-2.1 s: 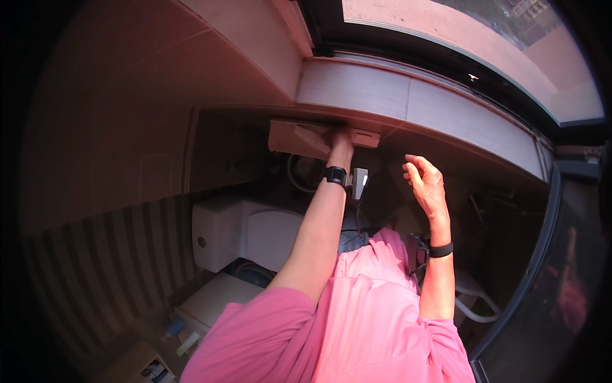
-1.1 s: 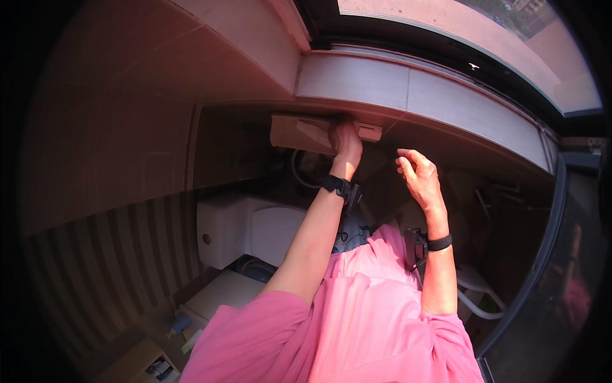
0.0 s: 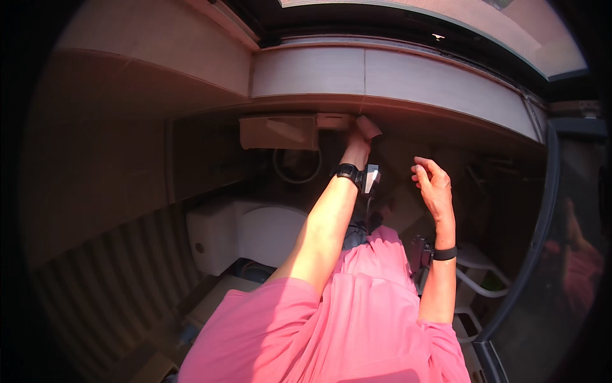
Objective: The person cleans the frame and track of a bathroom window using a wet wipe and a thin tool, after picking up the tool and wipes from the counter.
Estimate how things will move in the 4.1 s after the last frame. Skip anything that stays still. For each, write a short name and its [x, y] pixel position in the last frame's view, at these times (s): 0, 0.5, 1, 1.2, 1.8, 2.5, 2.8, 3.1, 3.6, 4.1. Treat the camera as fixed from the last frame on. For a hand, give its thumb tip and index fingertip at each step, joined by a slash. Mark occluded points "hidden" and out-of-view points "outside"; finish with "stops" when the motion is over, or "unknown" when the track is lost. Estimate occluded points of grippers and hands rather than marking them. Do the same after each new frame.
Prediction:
white wet wipe: [367, 127] [351, 123] [337, 129] [344, 123] [359, 119] [354, 114] [333, 132] [354, 125] [338, 124] [340, 122]
left hand: [342, 119]/[352, 118] [341, 121]/[343, 115] [318, 119]/[319, 114] [329, 113]/[328, 109] [347, 124]/[352, 119] [330, 118]/[331, 110] [317, 126]/[318, 123] [348, 122]/[347, 120] [318, 119]/[319, 117] [328, 123]/[318, 122]
right hand: [416, 167]/[414, 159] [409, 166]/[406, 158] [419, 166]/[417, 159] [420, 174]/[418, 166] [425, 178]/[423, 172] [427, 169]/[425, 162] [411, 167]/[408, 159] [413, 176]/[410, 169] [403, 170]/[401, 164] [388, 171]/[386, 164]

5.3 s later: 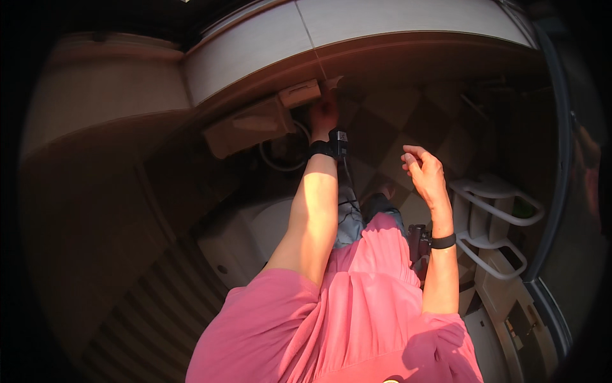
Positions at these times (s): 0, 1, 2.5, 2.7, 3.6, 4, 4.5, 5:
white wet wipe: [333, 83] [312, 80] [280, 94] [277, 91] [310, 99] [329, 102] [326, 86] [311, 88]
white hinged socket cover: [299, 94] [299, 94] [299, 94] [299, 94] [311, 81] [326, 85] [328, 93] [332, 93]
left hand: [331, 100]/[329, 87] [296, 82]/[304, 78] [270, 94]/[274, 89] [269, 90]/[273, 85] [292, 99]/[293, 96] [302, 86]/[310, 94] [305, 92]/[315, 99] [309, 92]/[318, 100]
right hand: [412, 156]/[409, 148] [429, 165]/[429, 159] [425, 161]/[425, 156] [426, 173]/[425, 167] [314, 101]/[314, 99] [335, 104]/[335, 103] [326, 87]/[326, 84] [309, 89]/[311, 86]

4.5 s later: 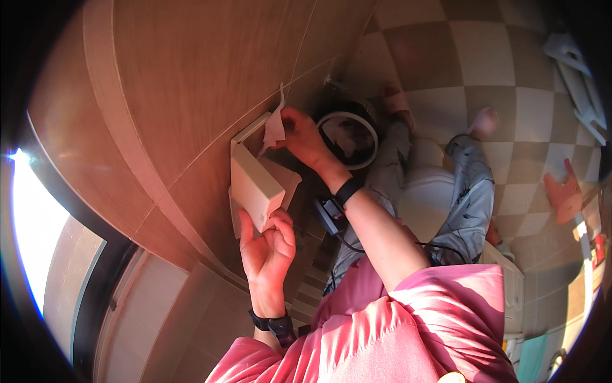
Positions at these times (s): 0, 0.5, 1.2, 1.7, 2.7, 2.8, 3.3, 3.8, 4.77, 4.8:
white wet wipe: [274, 126] [268, 144] [335, 115] [252, 125] [264, 125] [264, 119] [276, 95] [331, 155] hidden hidden
white hinged socket cover: [256, 188] [257, 187] [257, 179] [238, 162] stops
left hand: [241, 211]/[260, 200] [241, 211]/[261, 200] [251, 196]/[278, 183] [258, 223]/[267, 210] [241, 228]/[239, 214] [239, 228]/[237, 215] [230, 231]/[227, 220] [248, 224]/[271, 189] unknown
right hand: [274, 132]/[273, 122] [264, 153]/[267, 138] [347, 121]/[346, 109] [267, 145]/[259, 124] [262, 129]/[269, 123] [260, 122]/[267, 115] [288, 103]/[283, 94] [381, 158]/[357, 126] unknown

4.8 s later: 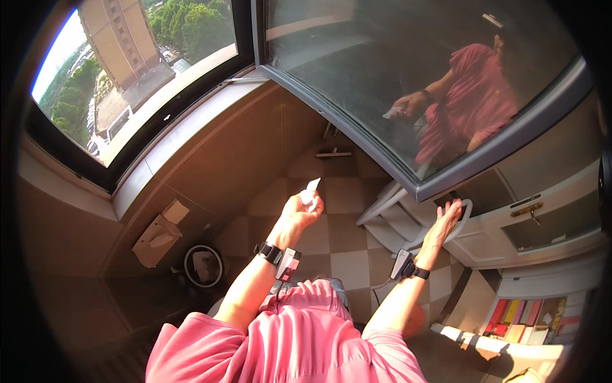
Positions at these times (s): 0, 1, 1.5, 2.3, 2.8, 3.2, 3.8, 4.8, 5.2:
white wet wipe: [310, 192] [266, 241] [181, 275] [155, 236] [249, 206] [256, 166] [275, 97] [267, 67] [250, 89]
white-framed frosted window sash: [413, 72] [325, 58] [160, 97] [172, 70] stops
left hand: [309, 194]/[310, 193] [258, 248]/[262, 241] [166, 279]/[173, 260] [140, 234]/[152, 227] [235, 200]/[243, 192] [241, 158]/[244, 157] [224, 126]/[225, 125] [208, 105]/[216, 108] [218, 103]/[222, 107]
right hand: [458, 203]/[456, 199] [390, 219]/[370, 230] [270, 269]/[259, 256] [246, 244]/[243, 233] [260, 196]/[260, 193] [256, 155]/[258, 148] [288, 86]/[285, 91] [267, 78]/[265, 75] [252, 99]/[248, 101]

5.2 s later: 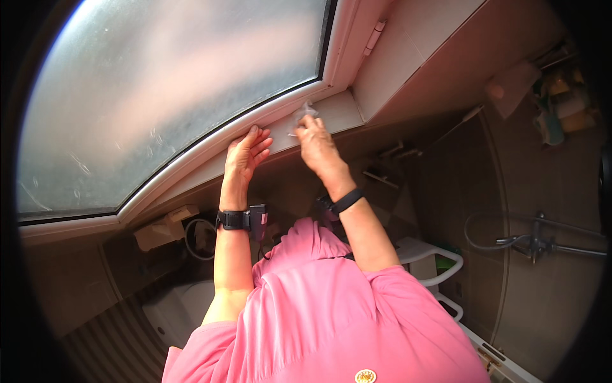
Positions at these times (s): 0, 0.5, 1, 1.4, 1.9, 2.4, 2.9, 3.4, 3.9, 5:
white wet wipe: [305, 117] [318, 110] [319, 99] [339, 89] [324, 93] [316, 98] [308, 98] [318, 95] [329, 99] [336, 98]
right hand: [303, 136]/[296, 133] [314, 132]/[312, 129] [305, 123]/[304, 121] [338, 95]/[338, 92] [323, 91]/[326, 92] [314, 94]/[317, 96] [314, 94]/[317, 96] [319, 94]/[322, 97] [328, 99]/[332, 93] [335, 105]/[335, 99]

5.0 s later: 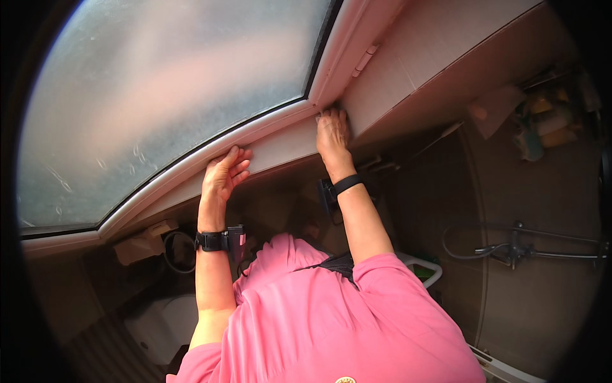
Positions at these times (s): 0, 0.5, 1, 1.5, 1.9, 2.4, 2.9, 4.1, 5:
white wet wipe: [323, 114] [320, 140] [322, 108] [332, 171] [329, 126] [314, 118] [323, 64] [361, 25] [366, 33]
right hand: [322, 122]/[322, 115] [331, 137]/[330, 138] [314, 116]/[321, 113] [338, 167]/[340, 169] [329, 140]/[329, 130] [312, 120]/[321, 117] [323, 72]/[334, 71] [336, 49]/[353, 27] [327, 56]/[361, 29]

